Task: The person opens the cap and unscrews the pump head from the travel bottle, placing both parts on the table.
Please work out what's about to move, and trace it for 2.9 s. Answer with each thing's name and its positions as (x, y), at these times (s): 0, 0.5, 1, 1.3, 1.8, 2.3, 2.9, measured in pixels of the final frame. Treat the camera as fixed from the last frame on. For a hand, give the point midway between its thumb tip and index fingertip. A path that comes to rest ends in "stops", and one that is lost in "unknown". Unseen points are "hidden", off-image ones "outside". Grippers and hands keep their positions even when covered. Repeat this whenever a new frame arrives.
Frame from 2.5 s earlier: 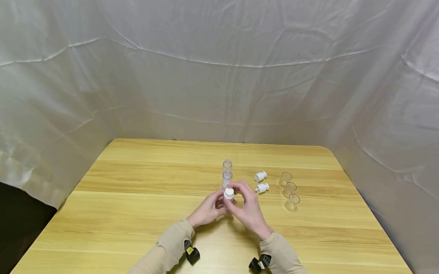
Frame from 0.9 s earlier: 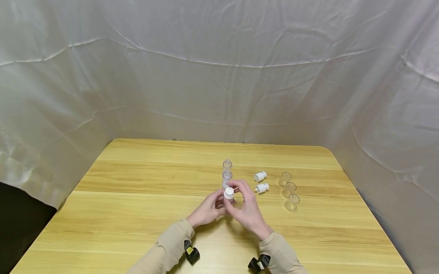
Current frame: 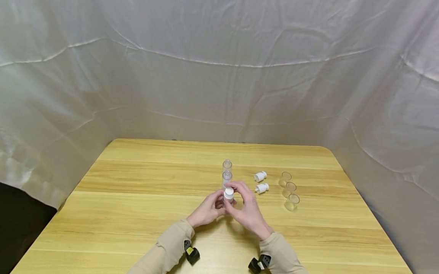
white pump head: (229, 194) (229, 194) (229, 193) (229, 194) (229, 194) (231, 190) (243, 191)
right hand: (225, 194) (226, 193) (226, 194) (226, 194) (226, 194) (230, 189) (245, 190)

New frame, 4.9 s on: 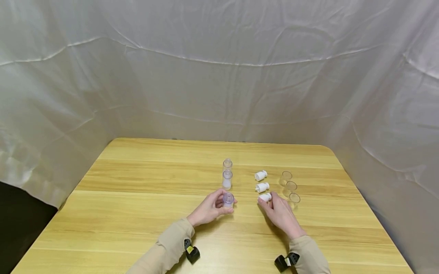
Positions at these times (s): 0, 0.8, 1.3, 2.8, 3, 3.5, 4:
clear plastic travel bottle: (228, 202) (229, 202) (228, 202) (227, 191) stops
left hand: (234, 205) (235, 205) (235, 205) (233, 194) stops

